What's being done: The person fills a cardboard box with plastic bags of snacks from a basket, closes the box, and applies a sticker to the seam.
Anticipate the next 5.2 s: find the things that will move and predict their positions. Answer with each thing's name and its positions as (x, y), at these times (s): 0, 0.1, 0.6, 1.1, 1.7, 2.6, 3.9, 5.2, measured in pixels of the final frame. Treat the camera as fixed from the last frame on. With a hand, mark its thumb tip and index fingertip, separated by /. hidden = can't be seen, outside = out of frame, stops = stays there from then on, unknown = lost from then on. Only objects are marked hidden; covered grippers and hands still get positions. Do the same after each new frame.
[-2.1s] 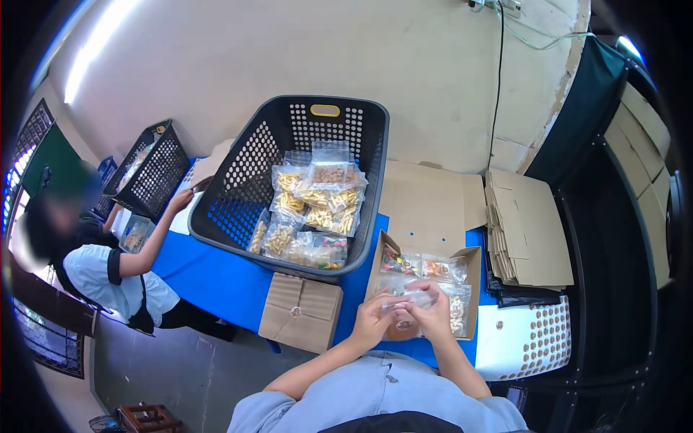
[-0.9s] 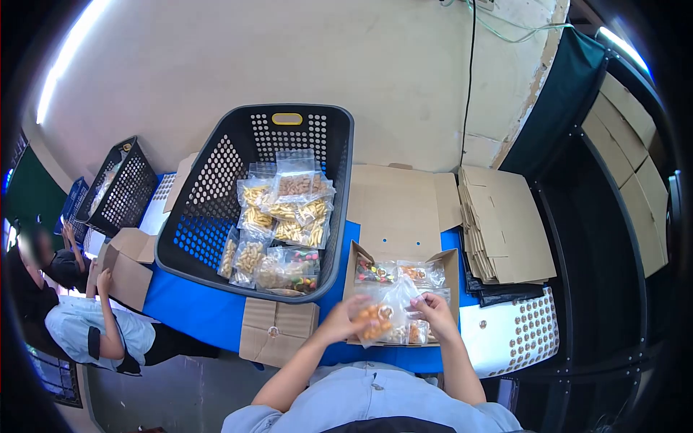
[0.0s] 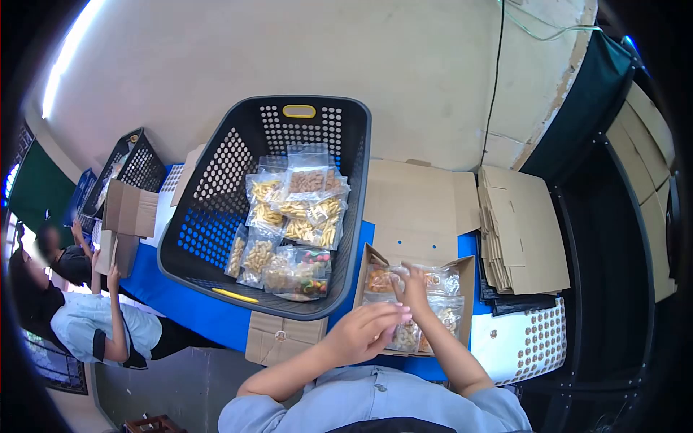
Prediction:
clear bag of multicolored round candies: (310, 271) (310, 271) (310, 271) (310, 271) (298, 251) (291, 253) (390, 344) (397, 339)
left hand: (391, 324)/(403, 312) (365, 321)/(377, 321) (293, 177)/(294, 166) (289, 274)/(293, 245) (292, 248)/(294, 242) (304, 275)/(305, 252) (381, 347)/(383, 329) (392, 350)/(386, 318)
right hand: (394, 280)/(395, 270) (391, 256)/(390, 244) (299, 224)/(293, 216) (304, 223)/(305, 221) (300, 222)/(302, 209) (329, 312)/(329, 283) (400, 353)/(389, 337) (394, 350)/(397, 321)

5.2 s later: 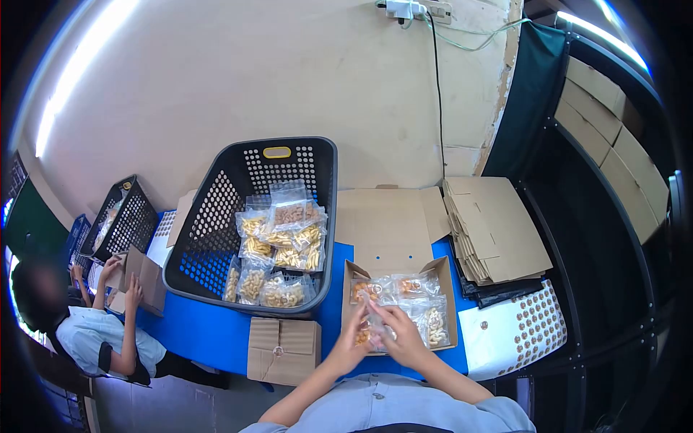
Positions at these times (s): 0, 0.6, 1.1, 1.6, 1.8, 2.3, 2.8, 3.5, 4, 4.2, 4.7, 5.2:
clear bag of multicolored round candies: (379, 325) (390, 316) (391, 325) (383, 312) (392, 310) (391, 317) (393, 322) (387, 320) (393, 326) (392, 323) (404, 317) (393, 302)
left hand: (375, 333)/(366, 307) (395, 322)/(388, 298) (372, 314)/(386, 316) (389, 323)/(381, 293) (390, 321)/(387, 305) (390, 329)/(396, 319) (395, 338)/(392, 320) (360, 309)/(363, 292) (380, 324)/(390, 313) (381, 326)/(390, 313) (394, 346)/(405, 314) (370, 309)/(378, 306)
right hand: (376, 332)/(373, 304) (389, 317)/(394, 294) (392, 315)/(383, 312) (383, 317)/(379, 292) (389, 309)/(395, 283) (418, 289)/(401, 283) (394, 306)/(392, 294) (405, 304)/(392, 299) (392, 316)/(394, 298) (399, 310)/(393, 311) (431, 294)/(422, 285) (423, 298)/(439, 271)

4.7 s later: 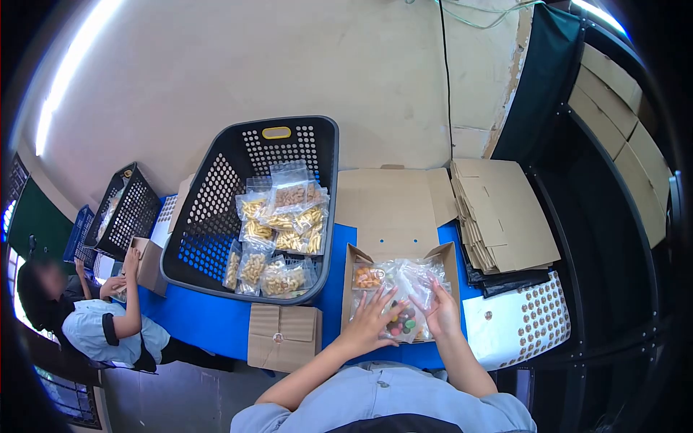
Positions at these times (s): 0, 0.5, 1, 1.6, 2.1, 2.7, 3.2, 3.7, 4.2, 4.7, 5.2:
clear bag of multicolored round candies: (405, 309) (395, 294) (379, 284) (379, 289) (409, 272) (406, 275) (418, 275) stops
left hand: (394, 337)/(407, 305) (370, 298)/(379, 295) (390, 294)/(371, 258) (380, 281)/(370, 270) (382, 287)/(379, 269) (377, 297)/(378, 276) (257, 237)/(256, 221) (256, 278)/(260, 269) (261, 242)/(263, 232) (273, 287)/(279, 270) (256, 303)/(259, 293)
right hand: (435, 284)/(426, 274) (426, 289)/(444, 261) (395, 303)/(391, 297) (400, 295)/(393, 295) (431, 270)/(440, 254) (412, 280)/(413, 277) (309, 223)/(290, 209) (303, 281)/(302, 279) (304, 311)/(305, 300) (301, 302)/(301, 294) (289, 310)/(286, 305)

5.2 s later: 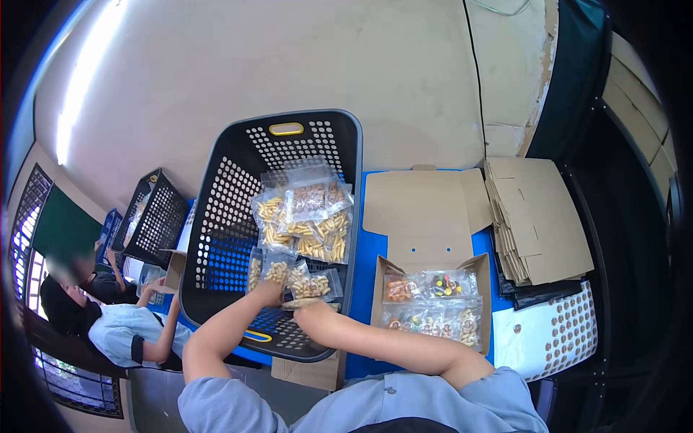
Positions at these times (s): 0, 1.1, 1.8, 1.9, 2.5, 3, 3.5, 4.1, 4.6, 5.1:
clear bag of pale cream snacks: (277, 271) (229, 210) outside outside (331, 417) (339, 421) outside outside (338, 431) outside
left hand: (280, 311)/(283, 301) (220, 202)/(217, 203) (360, 348)/(362, 319) (370, 348)/(377, 327) (387, 351)/(391, 331) (380, 341)/(388, 329) (368, 334)/(374, 324) (376, 344)/(380, 326) (375, 338)/(380, 323) (382, 342)/(386, 338)
right hand: (310, 325)/(306, 320) (299, 282)/(305, 272) (372, 351)/(378, 323) (378, 353)/(384, 328) (397, 348)/(397, 330) (397, 345)/(399, 327) (386, 345)/(386, 332) (393, 341)/(390, 333) (397, 339)/(391, 334) (400, 340)/(397, 335)

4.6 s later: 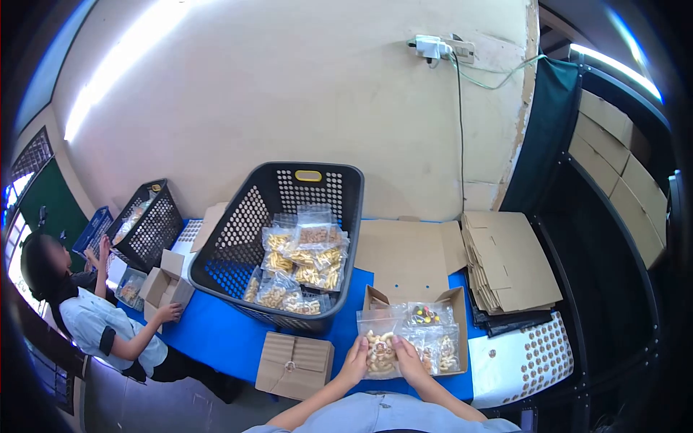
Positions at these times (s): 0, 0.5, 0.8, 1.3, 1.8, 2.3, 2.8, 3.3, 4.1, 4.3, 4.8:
clear bag of pale cream snacks: (380, 345) (381, 362) (400, 349) (399, 343) (406, 335) (403, 361) (406, 343) (400, 349) (416, 335) (414, 332) (411, 332)
left hand: (370, 342)/(372, 333) (378, 341)/(380, 341) (379, 350)/(379, 329) (386, 351)/(387, 345) (384, 344)/(385, 326) (392, 346)/(396, 346) (400, 350)/(401, 337) (405, 358)/(401, 343) (366, 311)/(364, 301) (360, 304)/(357, 296) (358, 292)/(360, 294)
right hand: (390, 341)/(383, 340) (394, 339)/(390, 337) (400, 342)/(397, 332) (397, 336)/(405, 319) (415, 330)/(408, 322) (408, 340)/(407, 339) (423, 335)/(422, 324) (407, 343)/(404, 336) (435, 339)/(455, 321) (418, 342)/(427, 318) (470, 283)/(469, 280)

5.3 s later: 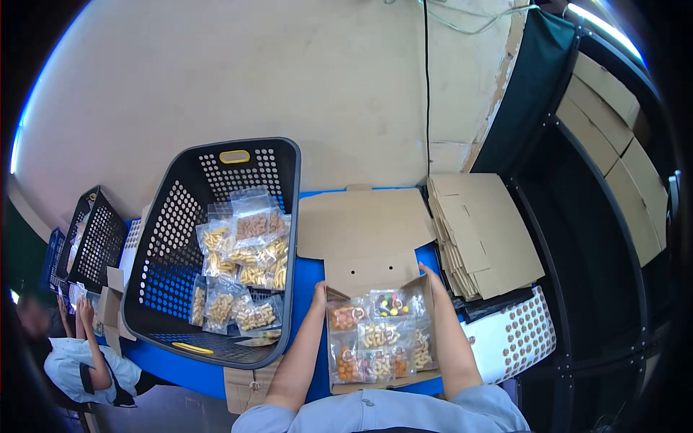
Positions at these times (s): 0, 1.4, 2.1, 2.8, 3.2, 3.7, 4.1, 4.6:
brown cardboard box with hinged lid: (380, 333) (372, 344) (372, 332) (377, 305) (377, 304) (375, 302) stops
left hand: (326, 278)/(336, 279) (314, 320)/(313, 303) (327, 345)/(316, 327) (320, 315)/(316, 309) (317, 315)/(302, 303) (316, 314)/(316, 303) stops
right hand: (423, 267)/(415, 269) (442, 319)/(441, 311) (407, 343)/(429, 319) (383, 371)/(376, 328) (384, 355)/(377, 320) (386, 350)/(386, 314) (386, 345)/(389, 308) (387, 342)/(388, 302)

